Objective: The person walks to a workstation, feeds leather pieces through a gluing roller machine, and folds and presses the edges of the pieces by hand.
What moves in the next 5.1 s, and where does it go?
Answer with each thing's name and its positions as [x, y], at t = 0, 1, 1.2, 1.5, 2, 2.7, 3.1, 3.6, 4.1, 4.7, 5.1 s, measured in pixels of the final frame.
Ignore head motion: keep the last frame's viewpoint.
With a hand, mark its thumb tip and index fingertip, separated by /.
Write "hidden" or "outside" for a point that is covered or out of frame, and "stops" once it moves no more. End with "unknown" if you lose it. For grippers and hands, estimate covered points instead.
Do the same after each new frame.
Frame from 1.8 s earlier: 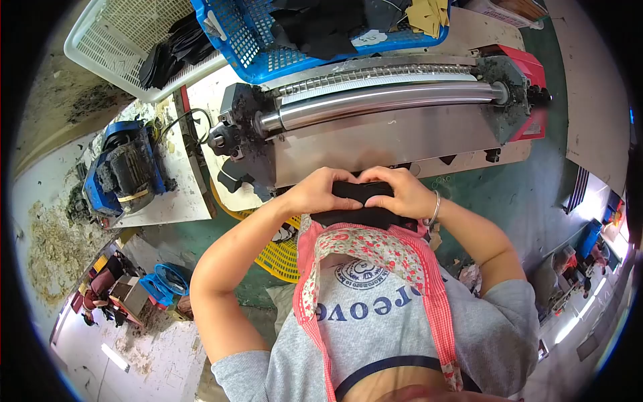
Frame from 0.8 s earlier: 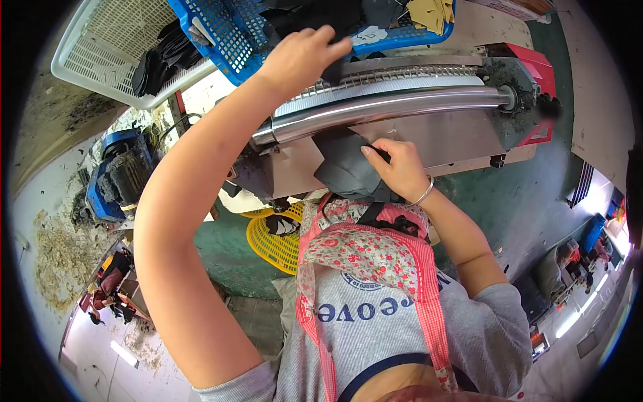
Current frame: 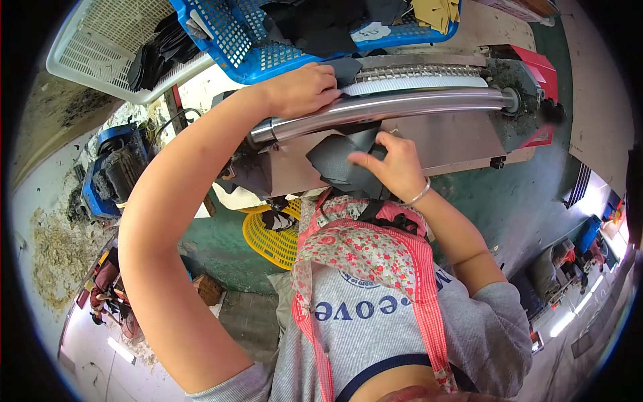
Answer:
stack of black leather pieces: [347, 166] [346, 166] [347, 184] [347, 184] [341, 173] [343, 167] [340, 163] [345, 167] [343, 171] [344, 166] [353, 143]
bunch of glued black leather pieces: [343, 71] [332, 50] [333, 50] [353, 97] [320, 41] [336, 65] [331, 66] [340, 67] [339, 65] [336, 65] [331, 60]
left hand: [329, 93]/[330, 89] [317, 53]/[322, 37] [315, 61]/[327, 43] [335, 128]/[353, 90] [289, 62]/[307, 44] [314, 66]/[314, 61] [316, 97]/[318, 91] [324, 101]/[323, 97] [329, 91]/[325, 85] [323, 93]/[322, 87] [311, 87]/[320, 83]
right hand: [361, 148]/[375, 149] [361, 155]/[368, 149] [372, 161]/[374, 155] [384, 160]/[379, 149] [354, 159]/[362, 150] [357, 154]/[366, 146] [355, 151]/[367, 145] [355, 150]/[369, 144] [353, 162]/[365, 152] [355, 147]/[367, 146] [378, 135]/[380, 137]

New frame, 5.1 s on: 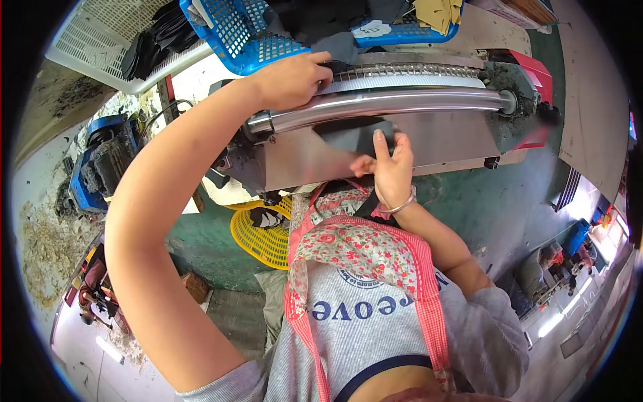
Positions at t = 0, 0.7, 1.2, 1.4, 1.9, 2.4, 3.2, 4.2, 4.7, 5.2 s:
bunch of glued black leather pieces: [336, 52] [310, 53] [307, 61] [311, 57] [320, 45] [316, 37] [322, 36] [336, 28] [195, 36] [151, 204]
small stack of black leather pieces: hidden [394, 156] [394, 156] [397, 150] [407, 145] [429, 185] [357, 169] [438, 67] [251, 231] [204, 262]
left hand: [314, 77]/[323, 75] [290, 31]/[289, 18] [293, 47]/[291, 32] [293, 49]/[291, 35] [299, 38]/[303, 24] [294, 32]/[297, 18] [288, 46]/[325, 22] [328, 57]/[313, 38] [203, 40]/[201, 33] [156, 207]/[153, 202]
right hand: [380, 129]/[380, 131] [390, 157]/[397, 145] [395, 139]/[400, 131] [398, 143]/[401, 138] [385, 145]/[390, 137] [419, 167]/[421, 157] [367, 158]/[365, 158] [382, 60]/[372, 61] [383, 117]/[387, 94] [245, 228]/[246, 217]

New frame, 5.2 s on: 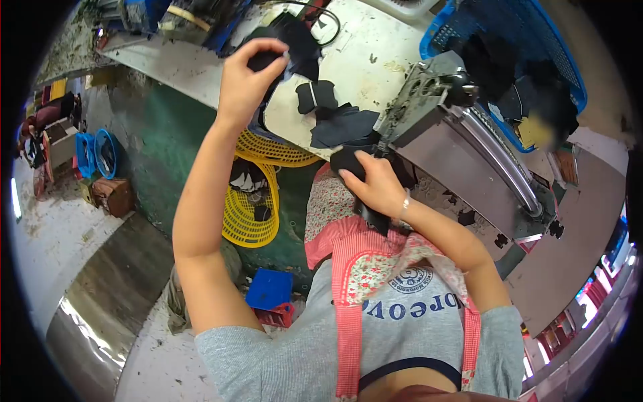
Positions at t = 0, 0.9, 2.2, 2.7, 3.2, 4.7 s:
bunch of glued black leather pieces: [283, 50] [262, 135] [521, 109] [499, 129] hidden [367, 80]
small stack of black leather pieces: [357, 173] [326, 165] [472, 186] hidden hidden hidden
left hand: [286, 60]/[285, 52] [259, 148]/[256, 135] [507, 107]/[509, 110] [505, 128]/[505, 119] unknown
right hand: [347, 172]/[354, 163] [329, 161]/[330, 159] [470, 196]/[483, 198] [412, 204]/[421, 195] unknown

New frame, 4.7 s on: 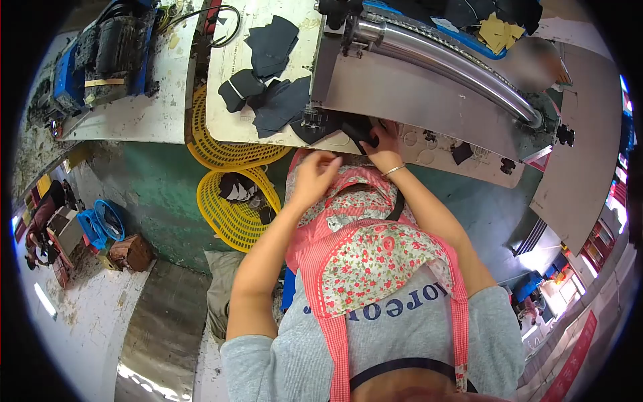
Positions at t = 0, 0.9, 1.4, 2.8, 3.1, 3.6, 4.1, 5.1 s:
thick stack of black leather pieces: [358, 131] [401, 174] [422, 178] [413, 181] [418, 169] [420, 170] [415, 173] [417, 156]
left hand: [337, 159]/[330, 155] [399, 182]/[397, 175] [428, 188]/[425, 177] [416, 193]/[414, 185] [412, 184]/[412, 177] [422, 184]/[420, 176] [421, 182]/[417, 177] [405, 168]/[403, 162]
right hand: [365, 140]/[375, 134] [435, 170]/[430, 167] [445, 184]/[446, 175] [428, 196]/[431, 181] [446, 166]/[444, 167] [434, 184]/[439, 183] [428, 190]/[424, 182] [454, 154]/[454, 150]

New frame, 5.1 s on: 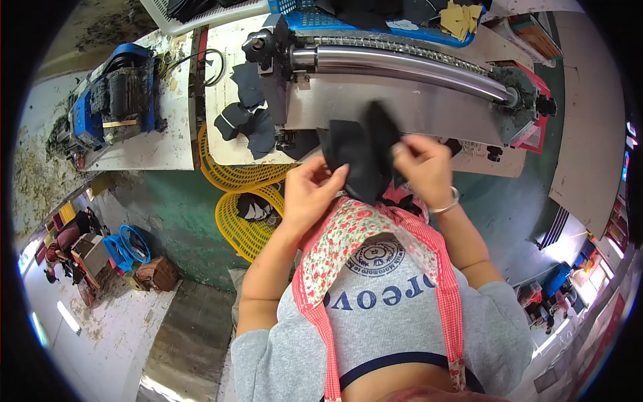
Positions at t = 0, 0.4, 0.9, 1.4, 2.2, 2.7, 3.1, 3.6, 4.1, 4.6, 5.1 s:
thick stack of black leather pieces: [360, 156] [357, 164] [359, 153] [358, 159] [357, 155] [356, 124] [369, 120] [370, 113] [369, 109] [367, 113] [368, 116]
small bunch of glued black leather pieces: hidden hidden hidden hidden hidden hidden hidden hidden [379, 4] [378, 28] [377, 30]
left hand: [345, 169]/[345, 163] [352, 175]/[355, 169] [343, 170]/[344, 164] [354, 169]/[356, 166] [351, 166]/[342, 175] [342, 116]/[352, 137] [342, 113]/[324, 85] [384, 46]/[371, 44] [368, 29]/[378, 27] [380, 47]/[368, 49] [378, 50]/[366, 48]
right hand: [399, 149]/[401, 145] [371, 173]/[370, 172] [392, 150]/[395, 146] [373, 169]/[370, 162] [360, 175]/[364, 160] [355, 145]/[354, 136] [379, 115]/[382, 106] [385, 101]/[392, 105] [385, 99]/[395, 105] [376, 116]/[393, 119] [377, 124]/[390, 118]

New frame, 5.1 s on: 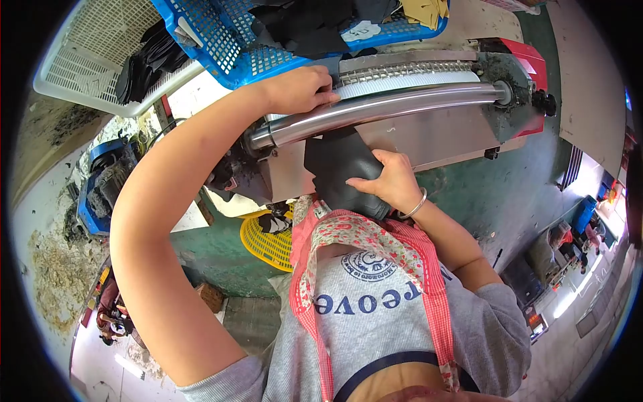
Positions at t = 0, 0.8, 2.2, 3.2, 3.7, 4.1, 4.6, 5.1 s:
thick stack of black leather pieces: [345, 173] [366, 182] [388, 206] [356, 175] [351, 172] stops
small bunch of glued black leather pieces: [328, 70] [321, 65] [319, 38] [299, 42] [348, 77] [342, 77] [344, 78] [340, 70]
left hand: [335, 99]/[323, 94] [305, 65]/[298, 51] [300, 60]/[309, 55] [298, 46]/[303, 23] [324, 102]/[327, 101] [324, 72]/[334, 71] [323, 85]/[332, 80] [319, 68]/[336, 58]
right hand: [354, 181]/[367, 165] [366, 165]/[374, 137] [377, 193]/[405, 190] [366, 172]/[382, 155] [362, 164]/[375, 157] [364, 167]/[373, 159] [360, 165]/[372, 154] [363, 161]/[371, 156]

